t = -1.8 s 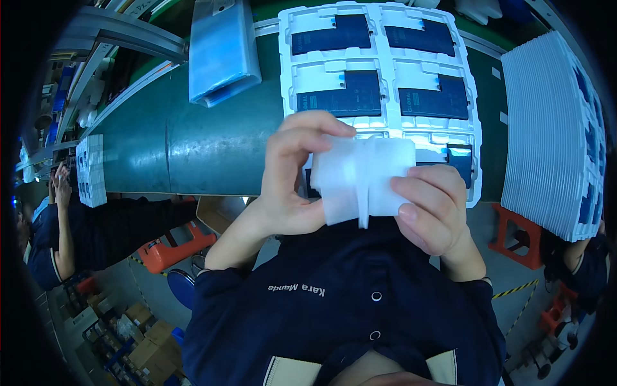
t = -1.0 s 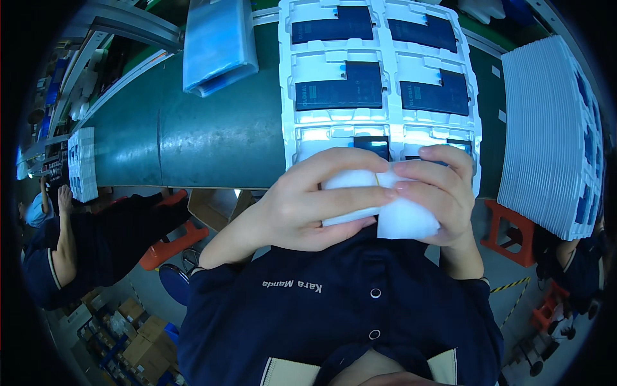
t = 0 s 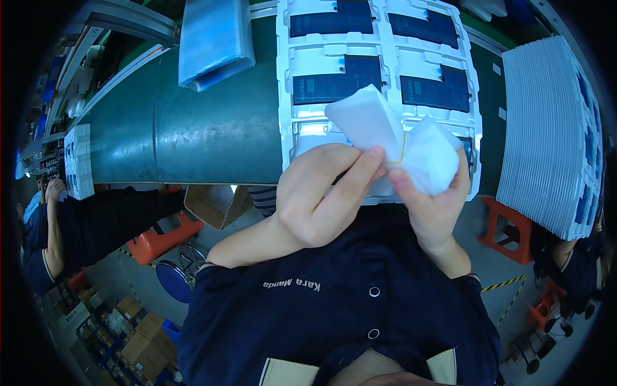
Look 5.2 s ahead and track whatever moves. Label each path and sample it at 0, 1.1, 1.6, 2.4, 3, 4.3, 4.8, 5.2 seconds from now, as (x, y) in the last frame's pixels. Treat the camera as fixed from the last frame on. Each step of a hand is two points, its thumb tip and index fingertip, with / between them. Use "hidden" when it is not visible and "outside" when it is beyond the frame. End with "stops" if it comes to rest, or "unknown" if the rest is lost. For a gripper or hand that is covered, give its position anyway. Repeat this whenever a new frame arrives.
stack of white foam sheets: (397, 147) (431, 164) (397, 147) (376, 145) (379, 140) (406, 146) (394, 155) (387, 177)
yellow rubber band: (401, 152) outside hidden hidden hidden hidden hidden hidden
left hand: (364, 169)/(377, 155) outside (403, 217)/(363, 93) (358, 132)/(377, 102) (375, 148)/(379, 111) (329, 82)/(414, 100) (424, 206)/(387, 97) (412, 222)/(396, 107)
right hand: (387, 179)/(422, 136) (439, 196)/(449, 137) (378, 187)/(438, 139) (409, 186)/(417, 125) (422, 151)/(419, 110) (416, 161)/(427, 129) (438, 160)/(403, 123) (420, 173)/(404, 121)

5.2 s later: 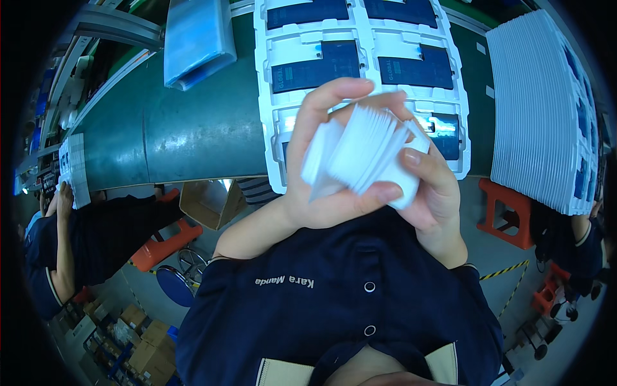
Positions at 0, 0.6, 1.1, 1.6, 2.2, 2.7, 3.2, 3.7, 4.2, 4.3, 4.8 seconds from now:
stack of white foam sheets: (366, 154) (377, 157) (389, 189) (429, 198) (428, 218) (387, 185) (354, 129) (329, 125) (335, 128) (338, 129) (370, 159)
small stack of white foam sheets: hidden hidden hidden hidden hidden hidden hidden (259, 85) (240, 82) (241, 80) (229, 78)
left hand: (396, 198)/(365, 79) (401, 225)/(317, 46) (411, 228)/(408, 124) (432, 223)/(432, 140) (423, 226)/(434, 168) (375, 195)/(386, 135) (368, 146)/(357, 105) (288, 121)/(283, 91) (247, 94)/(226, 79) (250, 95)/(219, 77) (374, 230)/(279, 71)
right hand: (401, 148)/(383, 100) (427, 142)/(396, 102) (406, 166)/(401, 113) (416, 181)/(433, 130) (425, 154)/(434, 115) (392, 204)/(390, 141) (380, 154)/(396, 107) (352, 131)/(352, 100) (360, 134)/(360, 102) (360, 133)/(360, 101) (378, 134)/(342, 105)

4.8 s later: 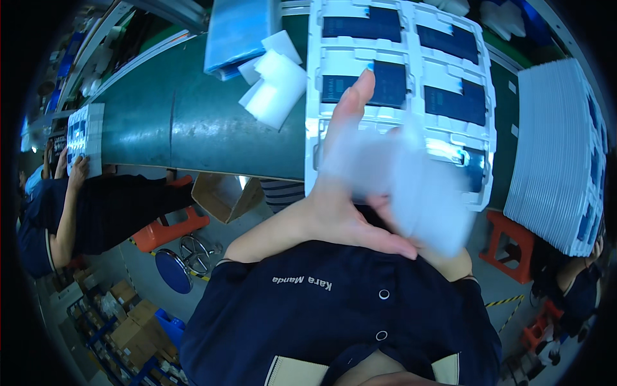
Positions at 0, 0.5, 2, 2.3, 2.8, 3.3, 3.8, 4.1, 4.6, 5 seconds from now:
stack of white foam sheets: (410, 183) (364, 198) (345, 110) (353, 103) (318, 155) (323, 114) (277, 83) (233, 71) (294, 70) (337, 81)
black L-shaped battery: (371, 89) (371, 89) (365, 88) (381, 89) (376, 130) (378, 105) (349, 74) (302, 40) (358, 68) (376, 89)
thin white foam sheet: hidden hidden (446, 38) (421, 16) (352, 51) (347, 28) (365, 68) (365, 68) (365, 68) hidden
left hand: (401, 249)/(348, 87) (365, 221)/(366, 154) (329, 111)/(334, 83) (335, 107)/(340, 85) (321, 142)/(321, 121) (332, 112)/(330, 96) (302, 87)/(297, 73) (260, 63)/(251, 57) (319, 73)/(308, 66) (345, 85)/(343, 71)
right hand: (423, 162)/(390, 128) (384, 223)/(374, 184) (512, 85)/(509, 68) (493, 59)/(485, 41) (402, 91)/(403, 75) (415, 77)/(417, 42) (390, 107)/(384, 91) (409, 84)/(404, 71) (421, 63)/(409, 53) (420, 59)/(414, 48)

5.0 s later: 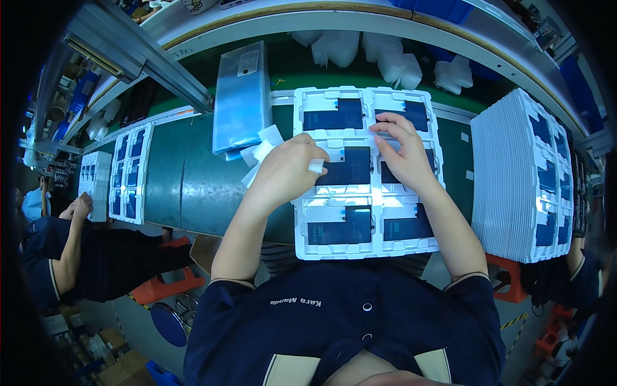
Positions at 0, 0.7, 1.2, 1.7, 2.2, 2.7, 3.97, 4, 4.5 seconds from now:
stack of white foam sheets: (316, 166) (308, 112) (317, 120) (297, 146) (297, 126) (310, 96) (380, 112) (379, 110) (369, 141)
black L-shaped battery: (335, 117) (340, 117) (343, 116) (330, 175) (334, 145) (337, 117) (357, 121) stops
black L-shaped battery: (413, 115) (413, 115) (413, 115) (413, 115) (413, 115) (413, 115) (411, 116) (410, 114) (406, 167)
thin white foam sheet: hidden (342, 97) (373, 74) (333, 110) (331, 111) hidden hidden hidden hidden
thin white foam sheet: hidden hidden hidden hidden hidden hidden (423, 81) (424, 79) (398, 112)
left hand: (322, 168)/(321, 157) (302, 79)/(311, 82) (319, 128)/(315, 112) (301, 166)/(303, 154) (310, 148)/(309, 136) (329, 104)/(325, 88) (384, 127)/(374, 110) (384, 126)/(374, 111) (368, 157)/(372, 149)
right hand: (379, 139)/(374, 130) (337, 100)/(340, 118) (381, 81)/(381, 78) (350, 112)/(352, 101) (352, 103)/(349, 88) (371, 84)/(373, 76) (439, 88)/(438, 83) (440, 87)/(439, 83) (412, 114)/(413, 109)

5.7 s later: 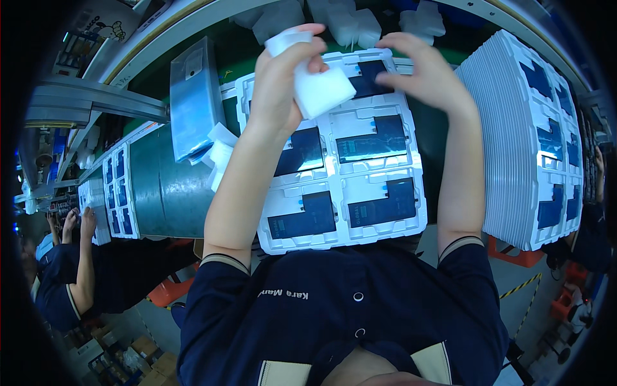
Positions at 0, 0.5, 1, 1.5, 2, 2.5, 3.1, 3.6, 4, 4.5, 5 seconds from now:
stack of white foam sheets: (313, 82) (312, 132) (335, 140) (332, 143) (355, 155) (350, 166) (340, 177) (349, 141) (345, 144) (345, 203) (345, 220)
black L-shaped battery: (369, 79) (353, 84) (359, 84) stops
black L-shaped battery: (373, 143) (373, 143) (373, 143) (373, 143) (381, 138) (386, 156) (382, 184) (381, 132) (377, 138) (374, 146) (374, 146)
thin white foam sheet: hidden hidden hidden (360, 136) (415, 103) (387, 99) (365, 131) hidden hidden hidden hidden
left hand: (316, 46)/(320, 31) (293, 95)/(302, 78) (324, 105)/(334, 100) (324, 109)/(326, 103) (359, 165)/(343, 141) (350, 172)/(343, 162) (348, 189)/(345, 177) (358, 149)/(350, 136) (347, 147)/(352, 133) (338, 178)/(343, 149) (343, 190)/(350, 177)
right hand: (381, 72)/(380, 41) (365, 101)/(372, 71) (357, 135)/(354, 122) (380, 135)/(375, 118) (442, 108)/(439, 96) (416, 107)/(418, 94) (391, 132)/(387, 108) (392, 144)/(395, 115) (386, 127)/(391, 99) (378, 211)/(384, 174) (403, 210)/(402, 189)

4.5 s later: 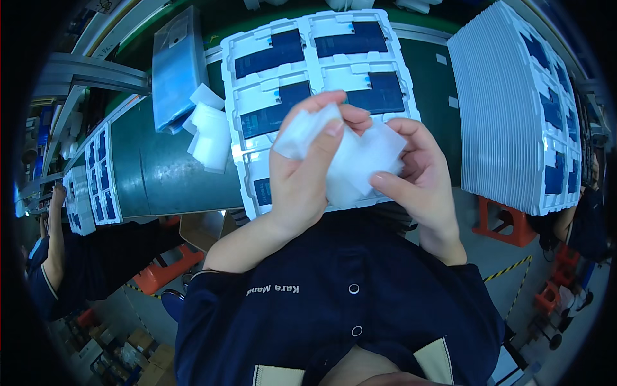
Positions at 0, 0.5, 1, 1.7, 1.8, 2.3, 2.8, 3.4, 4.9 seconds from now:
stack of white foam sheets: (342, 154) (343, 175) (350, 194) (347, 241) (349, 233) (350, 181) (355, 170) (226, 160) (240, 161)
thin white foam sheet: hidden (376, 170) (448, 127) (373, 167) (371, 167) (376, 151) hidden hidden hidden
white plastic battery tray: (551, 108) (551, 108) (551, 108) (551, 108) (551, 108) (551, 108) (551, 108) (551, 108) (572, 126)
left hand: (336, 121)/(340, 94) (340, 138)/(346, 126) (354, 194)/(348, 163) (339, 232)/(341, 227) (339, 229)/(342, 223) (359, 187)/(355, 175) (352, 187)/(362, 163) (245, 151)/(242, 131) (262, 156)/(263, 137)
right hand: (380, 164)/(384, 125) (406, 165)/(403, 143) (454, 150)/(463, 140) (395, 159)/(396, 151) (396, 159)/(397, 151) (420, 160)/(420, 133) (544, 236)/(561, 231) (578, 250)/(578, 223) (587, 239)/(583, 203)

